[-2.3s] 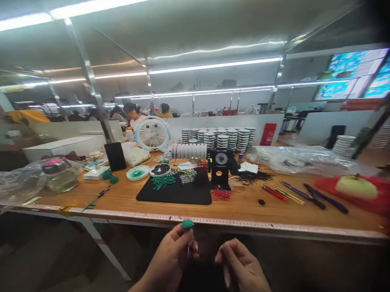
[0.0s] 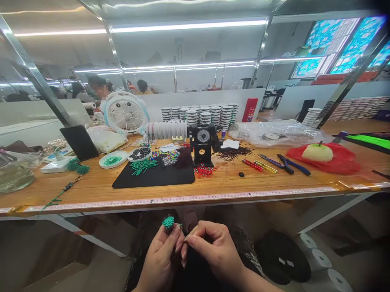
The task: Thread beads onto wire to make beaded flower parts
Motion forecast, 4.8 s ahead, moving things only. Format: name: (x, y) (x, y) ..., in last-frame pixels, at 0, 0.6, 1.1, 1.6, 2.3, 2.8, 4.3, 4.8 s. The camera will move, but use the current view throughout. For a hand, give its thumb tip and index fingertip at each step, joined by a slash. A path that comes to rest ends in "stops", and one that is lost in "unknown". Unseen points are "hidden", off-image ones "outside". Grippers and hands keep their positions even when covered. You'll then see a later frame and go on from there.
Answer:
green beaded flower piece on thin wire: (168, 222) (170, 224) (169, 226) (175, 235) (182, 231) (170, 222) (172, 229) (145, 225)
left hand: (181, 227)/(179, 235) (181, 226)/(180, 235) (180, 227)/(178, 239) (188, 236)/(185, 240) (191, 231)/(194, 239) (181, 227)/(178, 239) (184, 228)/(181, 237) (162, 223)/(161, 223)
right hand: (189, 239)/(191, 254) (190, 229)/(192, 243) (189, 236)/(193, 249) (186, 233)/(185, 236) (191, 227)/(190, 239) (196, 241)/(195, 247) (191, 235)/(190, 242) (218, 231)/(221, 241)

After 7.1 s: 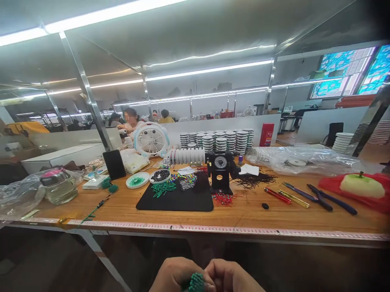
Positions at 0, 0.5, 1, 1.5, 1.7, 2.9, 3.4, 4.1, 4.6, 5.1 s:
green beaded flower piece on thin wire: hidden hidden (147, 196) (186, 266) (187, 267) hidden hidden (202, 262) (193, 256) (194, 253)

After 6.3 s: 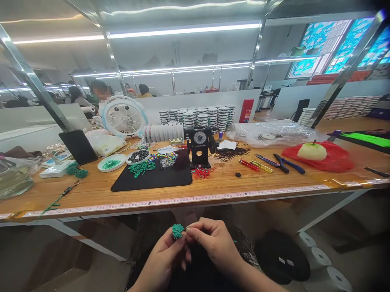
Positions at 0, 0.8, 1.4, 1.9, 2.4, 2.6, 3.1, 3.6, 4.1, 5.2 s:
green beaded flower piece on thin wire: (177, 231) (171, 224) (171, 227) (170, 230) (172, 229) (171, 228) (174, 229) (171, 230) (169, 237) (177, 230)
left hand: (186, 232)/(190, 239) (180, 230)/(175, 244) (180, 231)/(174, 247) (180, 233)/(176, 242) (181, 235)/(175, 247) (180, 234)/(173, 251) (180, 235)/(174, 252) (178, 236)/(171, 254) (185, 241)/(182, 244) (183, 235)/(185, 242)
right hand: (189, 231)/(188, 242) (193, 238)/(196, 245) (189, 254)/(188, 255) (189, 250)/(188, 251) (190, 252)/(189, 252) (190, 251)/(190, 251) (192, 251)/(192, 251) (191, 244)/(193, 244) (180, 248)/(177, 233) (186, 231)/(187, 238)

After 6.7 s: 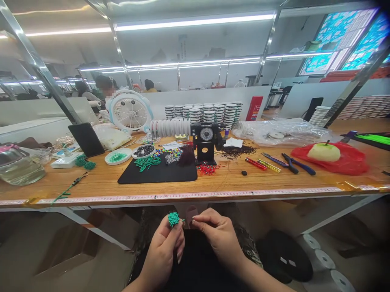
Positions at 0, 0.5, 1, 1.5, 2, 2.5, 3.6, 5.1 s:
green beaded flower piece on thin wire: (173, 219) (173, 227) (152, 206) (183, 223) (171, 218) (173, 216) (172, 224) (143, 202)
left hand: (181, 221)/(179, 232) (187, 226)/(187, 228) (165, 207)/(161, 218) (188, 226)/(189, 234) (180, 222)/(179, 229) (183, 221)/(178, 231) (185, 222)/(186, 225) (162, 202)/(164, 200)
right hand: (195, 222)/(193, 222) (185, 239)/(187, 219) (192, 243)/(198, 251) (192, 220)/(192, 227) (195, 226)/(187, 225) (196, 228)/(189, 228) (188, 237)/(188, 222) (199, 240)/(207, 249)

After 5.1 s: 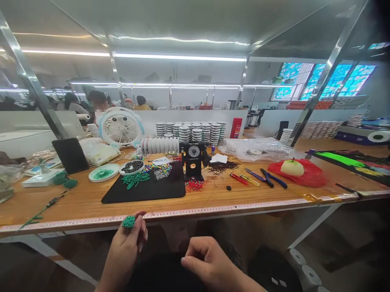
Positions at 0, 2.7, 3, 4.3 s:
green beaded flower piece on thin wire: (129, 222) hidden (121, 154) (153, 229)
left hand: (148, 220)/(150, 219) (130, 164)/(127, 163) (129, 153)/(127, 156) (168, 223)/(169, 240)

